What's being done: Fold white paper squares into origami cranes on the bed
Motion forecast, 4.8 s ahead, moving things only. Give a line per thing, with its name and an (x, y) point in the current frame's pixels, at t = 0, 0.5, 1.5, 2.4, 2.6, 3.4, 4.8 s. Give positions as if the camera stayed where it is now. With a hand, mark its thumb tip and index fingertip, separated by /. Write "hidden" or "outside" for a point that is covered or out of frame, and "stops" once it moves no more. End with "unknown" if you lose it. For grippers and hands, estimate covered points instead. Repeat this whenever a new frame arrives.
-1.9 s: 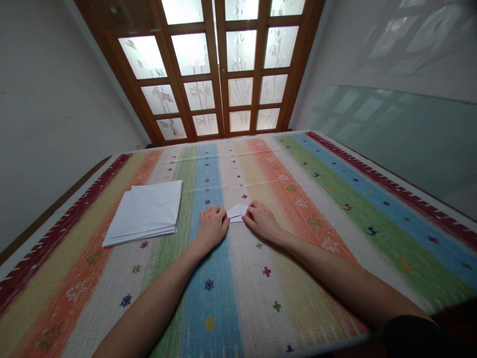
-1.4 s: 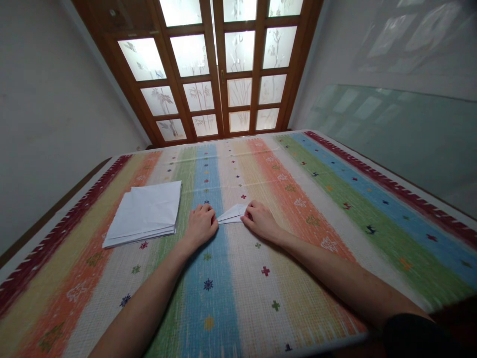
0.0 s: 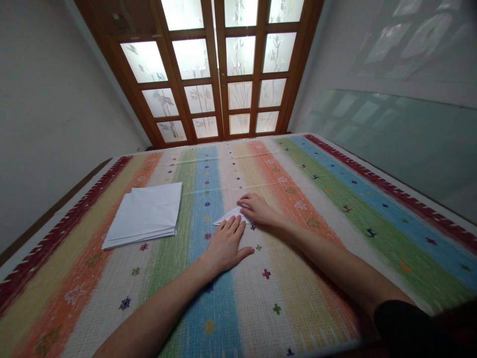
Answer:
partly folded white paper crane: (236, 213) (236, 216) (238, 217) (245, 220) (247, 219) (241, 217) (234, 214)
left hand: (254, 250)/(246, 224) (255, 250)/(245, 225) (252, 252)/(244, 223) (238, 225)/(239, 214) (241, 229)/(246, 223) (239, 220)/(232, 203) (236, 217)/(227, 204)
right hand: (242, 209)/(237, 205) (241, 215)/(239, 218) (250, 216)/(241, 216) (255, 214)/(254, 202) (255, 216)/(261, 209) (245, 217)/(249, 213) (236, 222)/(244, 226)

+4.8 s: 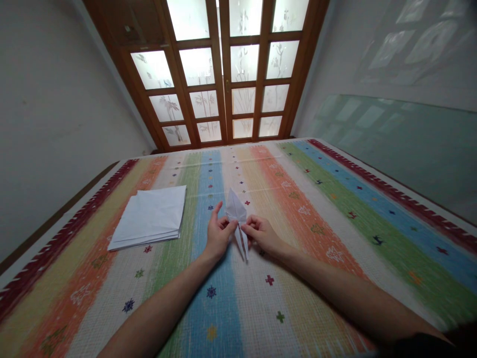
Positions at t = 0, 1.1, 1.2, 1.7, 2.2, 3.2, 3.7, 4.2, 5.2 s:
partly folded white paper crane: (237, 218) (229, 221) (229, 221) (234, 224) (230, 221) (240, 224) (240, 228) (241, 229) (242, 234)
left hand: (239, 221)/(230, 208) (233, 219)/(231, 220) (233, 219)/(232, 220) (240, 225)/(238, 226) (235, 220)/(232, 222) (240, 224)/(232, 205) (241, 225)/(237, 216) (240, 224)/(236, 217) (240, 226)/(242, 226)
right hand: (239, 226)/(246, 230) (235, 234)/(242, 247) (236, 234)/(244, 249) (239, 230)/(247, 244) (234, 235)/(241, 243) (245, 226)/(246, 211) (245, 223)/(247, 219) stops

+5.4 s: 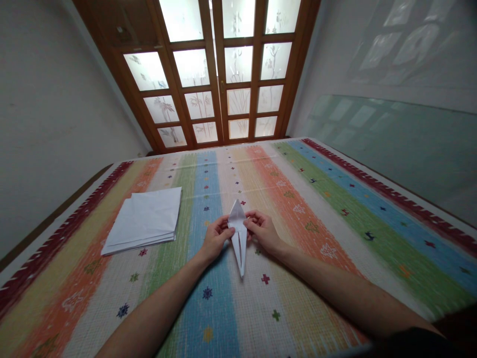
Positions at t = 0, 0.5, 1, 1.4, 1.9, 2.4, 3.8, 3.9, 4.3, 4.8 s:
left hand: (237, 229)/(237, 219) (236, 226)/(237, 221) (233, 226)/(234, 224) (233, 226)/(232, 223) (237, 227)/(229, 210) (233, 220)/(232, 222) (236, 227)/(229, 216) (236, 226)/(226, 216) (236, 225)/(225, 219) (232, 225)/(230, 214)
right hand: (243, 221)/(244, 218) (243, 223)/(242, 221) (243, 222)/(241, 221) (243, 224)/(242, 220) (242, 224)/(241, 211) (236, 230)/(237, 225) (242, 223)/(246, 212) (241, 223)/(247, 214) (241, 224)/(246, 215) (243, 223)/(243, 214)

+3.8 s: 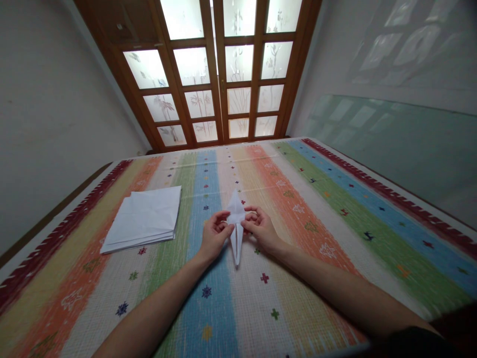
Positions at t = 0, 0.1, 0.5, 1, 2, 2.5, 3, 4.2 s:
partly folded white paper crane: (236, 224) (236, 223) (237, 224) (236, 225) (235, 231) (234, 232) (230, 236) (234, 222)
left hand: (235, 226)/(229, 215) (235, 226)/(226, 215) (235, 225)/(225, 219) (232, 224)/(230, 213) (232, 220)/(226, 221) (231, 220)/(223, 219) (226, 215)/(222, 222) (232, 221)/(230, 230)
right hand: (241, 222)/(245, 212) (241, 223)/(246, 213) (241, 224)/(246, 215) (243, 222)/(242, 213) (241, 225)/(243, 218) (238, 230)/(245, 220) (231, 246)/(233, 244) (240, 219)/(242, 223)

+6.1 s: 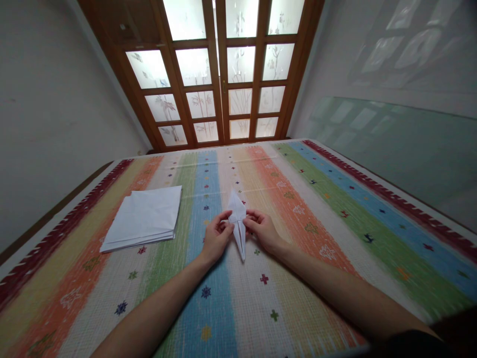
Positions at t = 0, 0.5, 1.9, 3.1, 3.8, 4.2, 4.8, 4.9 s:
left hand: (235, 225)/(232, 213) (236, 227)/(236, 222) (233, 220)/(239, 219) (241, 229)/(232, 225) (241, 231)/(231, 225) (238, 228)/(231, 219) stops
right hand: (242, 220)/(242, 215) (243, 218)/(243, 217) (241, 223)/(245, 217) (240, 227)/(250, 216) (242, 224)/(253, 222) (242, 223)/(249, 221) (243, 224)/(244, 223) (242, 226)/(242, 223)

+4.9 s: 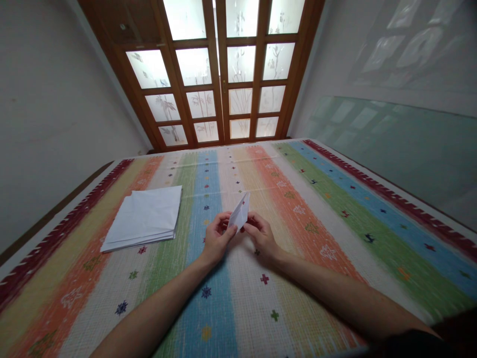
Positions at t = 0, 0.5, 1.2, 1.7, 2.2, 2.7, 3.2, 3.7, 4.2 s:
partly folded white paper crane: (239, 215) (240, 216) (236, 223) (231, 219) (224, 217) (226, 218) (207, 208) (231, 222) (234, 223)
left hand: (238, 226)/(234, 218) (235, 222)/(236, 221) (237, 223)/(233, 224) (229, 218)/(226, 226) (224, 215)/(224, 220) (229, 219)/(228, 222) (209, 204)/(206, 209) (231, 217)/(231, 225) (231, 221)/(233, 218)
right hand: (242, 225)/(242, 223) (239, 224)/(239, 222) (240, 223)/(246, 210) (232, 234)/(239, 239) (232, 244)/(234, 244) (229, 237)/(237, 245) (232, 239)/(230, 240) (241, 227)/(236, 218) (238, 231)/(238, 227)

